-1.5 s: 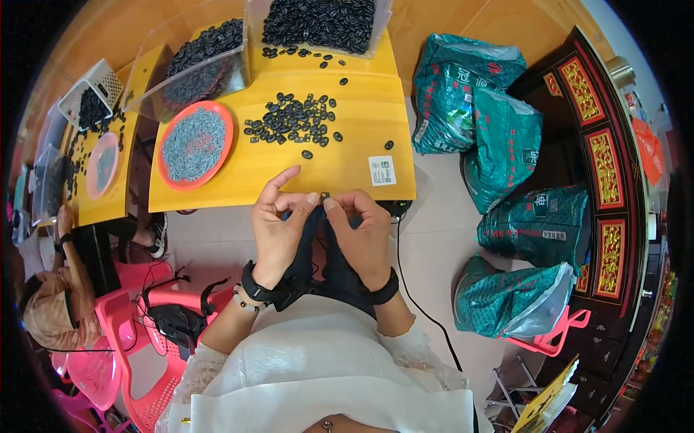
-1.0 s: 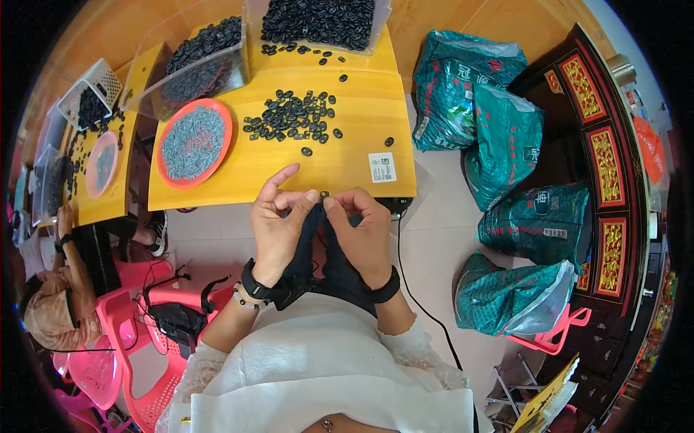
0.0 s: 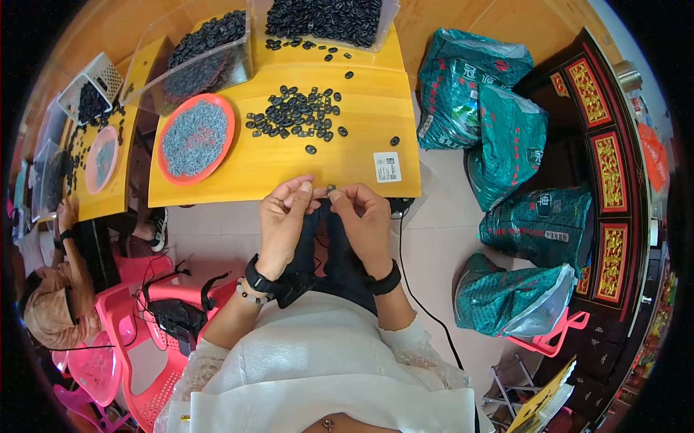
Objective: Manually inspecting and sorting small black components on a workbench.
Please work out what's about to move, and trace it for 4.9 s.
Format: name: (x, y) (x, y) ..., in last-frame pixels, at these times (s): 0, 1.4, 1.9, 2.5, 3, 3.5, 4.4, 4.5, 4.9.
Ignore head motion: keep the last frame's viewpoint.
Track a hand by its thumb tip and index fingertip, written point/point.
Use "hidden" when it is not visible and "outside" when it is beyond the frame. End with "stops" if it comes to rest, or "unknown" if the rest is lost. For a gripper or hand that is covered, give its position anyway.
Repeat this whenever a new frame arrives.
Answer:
small black plastic cord-lock insert: (331, 188) hidden (316, 194) (321, 175) (335, 169) (349, 171) (335, 178) (330, 180) hidden
black oval plastic cord-lock shell: (310, 149) (310, 149) (310, 149) (310, 149) (310, 149) (310, 149) (301, 169) (301, 172) (300, 188)
left hand: (307, 185)/(314, 178) (305, 187)/(311, 195) (310, 193)/(313, 198) (308, 178)/(309, 167) (213, 161)/(210, 160) (298, 168)/(301, 143) (295, 171)/(304, 168) (293, 173)/(303, 170) (303, 198)/(303, 177)

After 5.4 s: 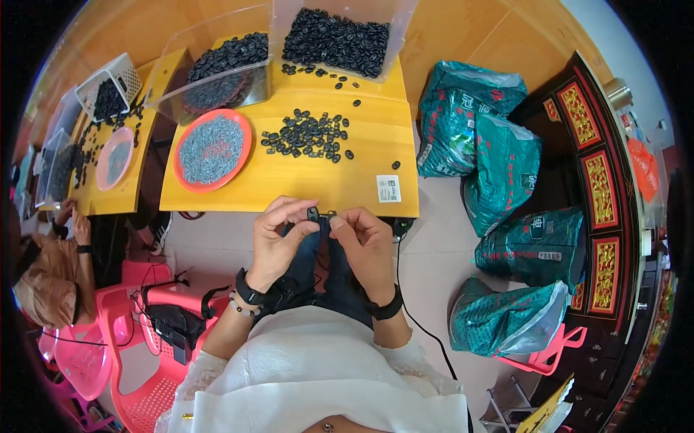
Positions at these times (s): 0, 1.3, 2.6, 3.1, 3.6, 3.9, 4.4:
black oval plastic cord-lock shell: (313, 214) (305, 216) (342, 219) (332, 222) (320, 225) stops
left hand: (319, 227)/(316, 202) (295, 209)/(309, 206) (335, 227)/(343, 212) (335, 232)/(339, 217) (324, 239)/(324, 215) stops

